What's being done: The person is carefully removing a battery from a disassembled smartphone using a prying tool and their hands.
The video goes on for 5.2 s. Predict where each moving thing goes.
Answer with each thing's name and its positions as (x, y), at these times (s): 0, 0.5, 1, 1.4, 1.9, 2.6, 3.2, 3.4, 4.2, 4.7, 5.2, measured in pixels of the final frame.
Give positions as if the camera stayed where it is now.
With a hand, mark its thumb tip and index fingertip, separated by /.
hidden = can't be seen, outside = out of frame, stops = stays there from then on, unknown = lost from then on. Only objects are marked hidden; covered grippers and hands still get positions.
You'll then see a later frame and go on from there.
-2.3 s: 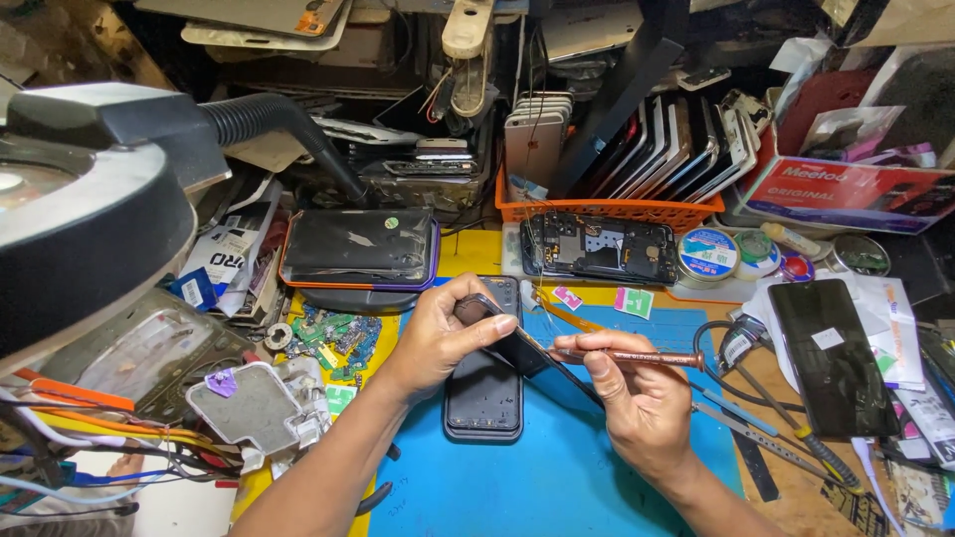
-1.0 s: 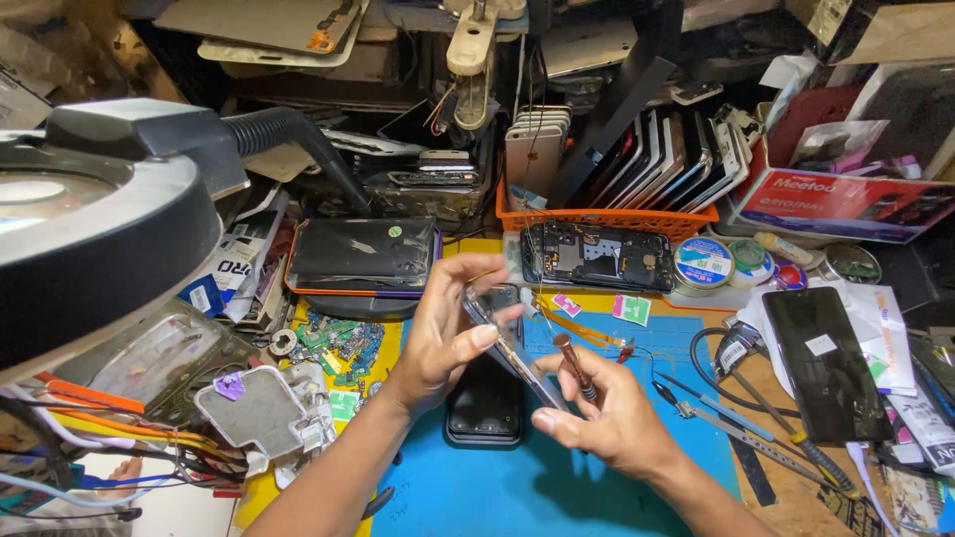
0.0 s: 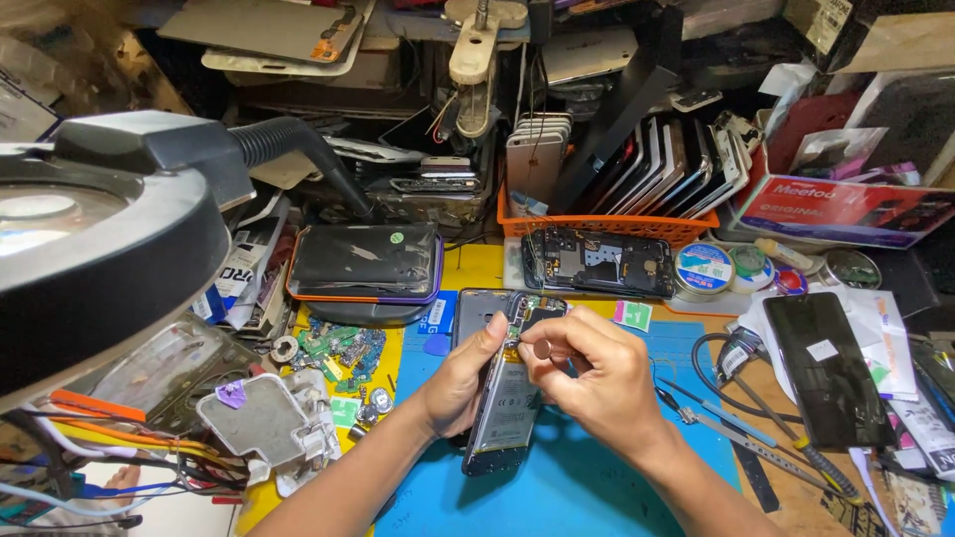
opened smartphone with exposed battery: (504, 388) (511, 394) (507, 394) (507, 395) (509, 389) (528, 365) stops
copper-colored precision screwdriver: (540, 351) (559, 342) (574, 318) (569, 320) (591, 316) (592, 391) (665, 337) (638, 347) (628, 358) stops
left hand: (503, 320)/(548, 363) (520, 332)/(557, 363) (500, 333)/(560, 354) (504, 333)/(563, 355) (504, 320)/(559, 334) (514, 314)/(510, 322) (516, 320)/(507, 324) (516, 322)/(504, 329) stops
right hand: (524, 349)/(527, 344) (536, 357)/(543, 359) (534, 351)/(546, 301) (537, 349)/(550, 303) (538, 343)/(559, 284) (562, 370)/(554, 362) (667, 320)/(615, 332) (585, 349)/(593, 339) (570, 359)/(581, 347) stops

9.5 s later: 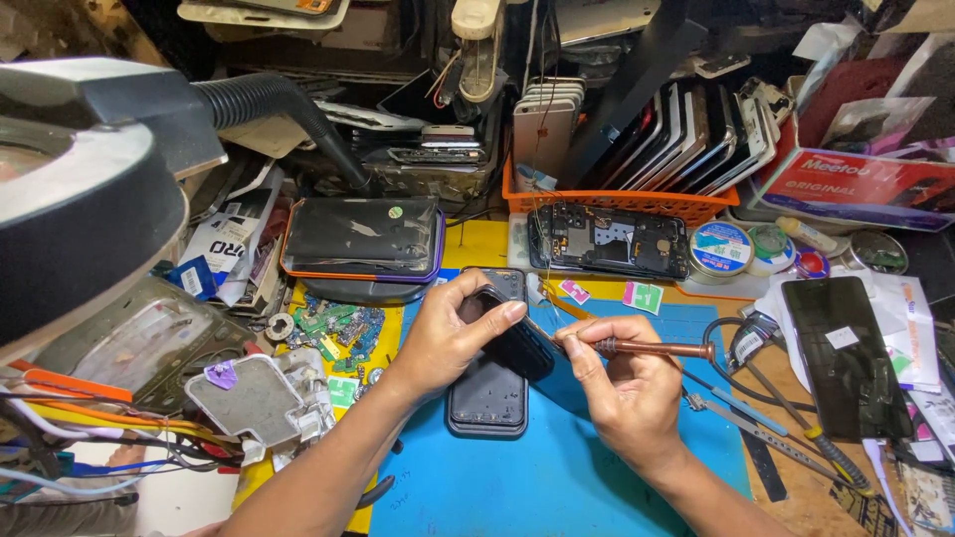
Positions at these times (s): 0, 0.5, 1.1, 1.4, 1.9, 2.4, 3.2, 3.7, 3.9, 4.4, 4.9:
opened smartphone with exposed battery: (534, 352) (534, 352) (534, 352) (535, 351) (541, 352) (535, 351) (529, 345) (532, 327) (537, 326) (515, 342) (530, 350)
copper-colored precision screwdriver: (639, 346) (638, 346) (639, 346) (642, 347) (621, 326) (605, 359) stops
left hand: (520, 305)/(505, 313) (520, 305)/(505, 313) (521, 305)/(505, 314) (521, 303)/(504, 314) (529, 304)/(510, 315) (515, 308)/(507, 310) (486, 283)/(544, 281) (502, 294)/(542, 284) (512, 289)/(546, 305) (430, 390)/(382, 299) (197, 500)/(185, 486)
right hand: (571, 344)/(580, 337) (570, 344)/(581, 336) (569, 343)/(580, 336) (576, 341)/(587, 334) (616, 337)/(626, 327) (555, 409)/(531, 323) (545, 364)/(555, 305) (513, 398)/(543, 296) (528, 385)/(551, 295) (524, 399)/(528, 329) (525, 411)/(535, 339)

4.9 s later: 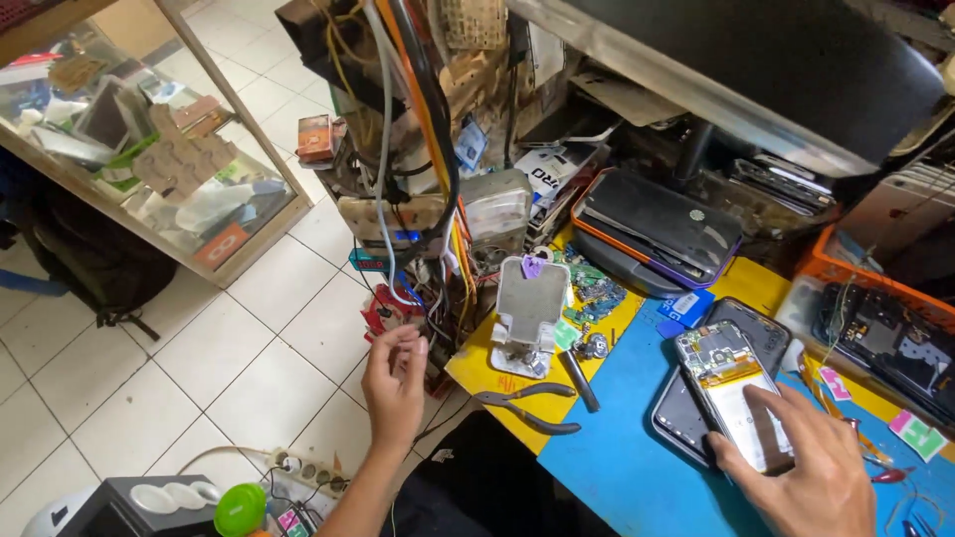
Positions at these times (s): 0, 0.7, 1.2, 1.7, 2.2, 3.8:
opened smartphone with exposed battery: (734, 397) (714, 386) (719, 388) (730, 395) stops
blue charging cable: (409, 295) (402, 318) (383, 318) (399, 349) hidden hidden
left hand: (424, 344)/(417, 330) (427, 354)/(424, 348) (398, 366)/(401, 371) (384, 388)/(374, 399) unknown
right hand: (710, 447)/(753, 390) (695, 437)/(731, 377) (702, 439)/(740, 382) (595, 503)/(600, 468) (464, 501)/(457, 480) unknown

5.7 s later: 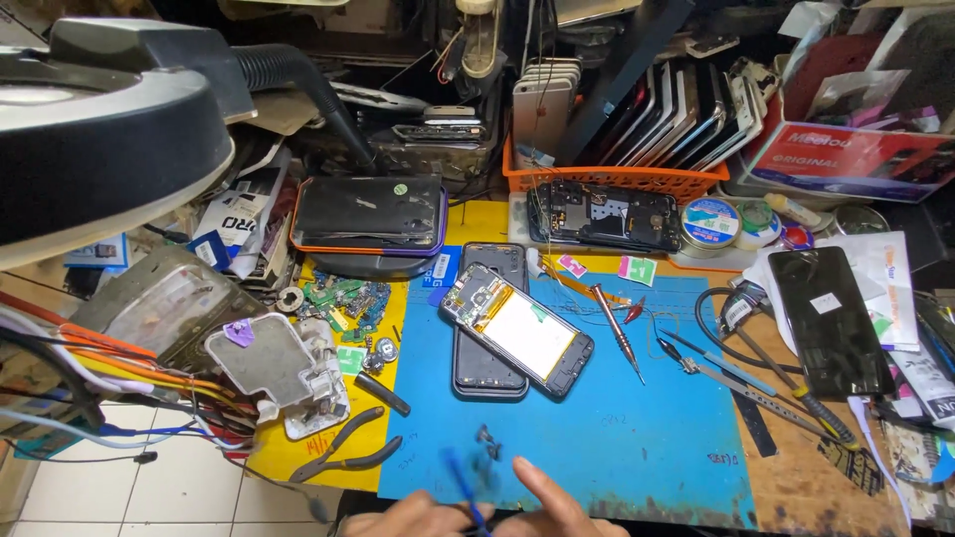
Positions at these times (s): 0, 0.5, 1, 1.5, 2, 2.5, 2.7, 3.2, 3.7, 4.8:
opened smartphone with exposed battery: (516, 330) (516, 330) (510, 327) (506, 303) (484, 239) (489, 251) (486, 251) (477, 249) (509, 250) (538, 252)
blue charging cable: (467, 495) (629, 421) (637, 478) (609, 452) (626, 439) (615, 443) (611, 445) (598, 447) (603, 438) (614, 424)
right hand: (527, 523)/(527, 462) (586, 452)/(592, 454) (535, 396)/(569, 347) (550, 379)/(584, 357) (577, 305)/(575, 271) (553, 332)/(556, 328) (553, 332)/(560, 332) (547, 334)/(553, 332) (551, 337)/(560, 291) (586, 311)/(572, 296)

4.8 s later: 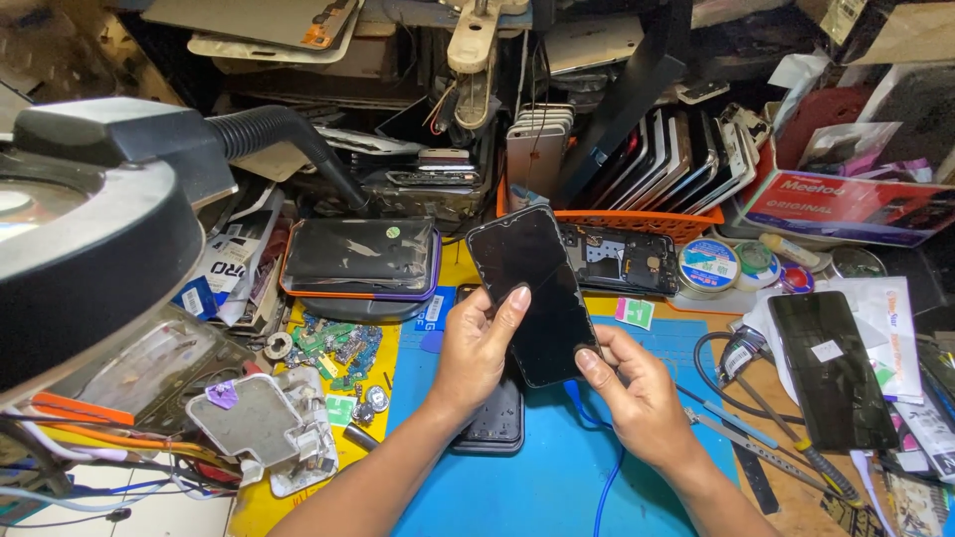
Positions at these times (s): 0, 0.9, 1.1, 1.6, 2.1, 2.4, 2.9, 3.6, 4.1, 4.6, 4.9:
opened smartphone with exposed battery: (533, 295) (532, 297) (532, 297) (532, 298) (532, 298) (533, 298) (525, 310) (478, 303) (474, 305) (500, 313) (538, 344)
blue charging cable: (612, 477) (612, 479) (612, 480) (612, 480) (612, 480) (613, 480) (612, 512) (597, 505) (595, 506) (625, 475) (634, 482)
left hand: (524, 296)/(539, 293) (525, 297)/(537, 295) (524, 297)/(532, 309) (524, 296)/(530, 312) (524, 296)/(528, 315) (525, 295)/(534, 305) (520, 301)/(519, 280) (410, 283)/(495, 234) (409, 290)/(490, 237) (438, 272)/(539, 253) (501, 291)/(588, 301)
right hand: (582, 357)/(567, 340) (581, 357)/(566, 339) (581, 358)/(566, 340) (582, 357)/(566, 338) (582, 358)/(565, 341) (581, 358)/(566, 340) (556, 378)/(559, 345) (528, 396)/(541, 372) (532, 385)/(539, 376) (579, 352)/(591, 338) (571, 335)/(570, 322)

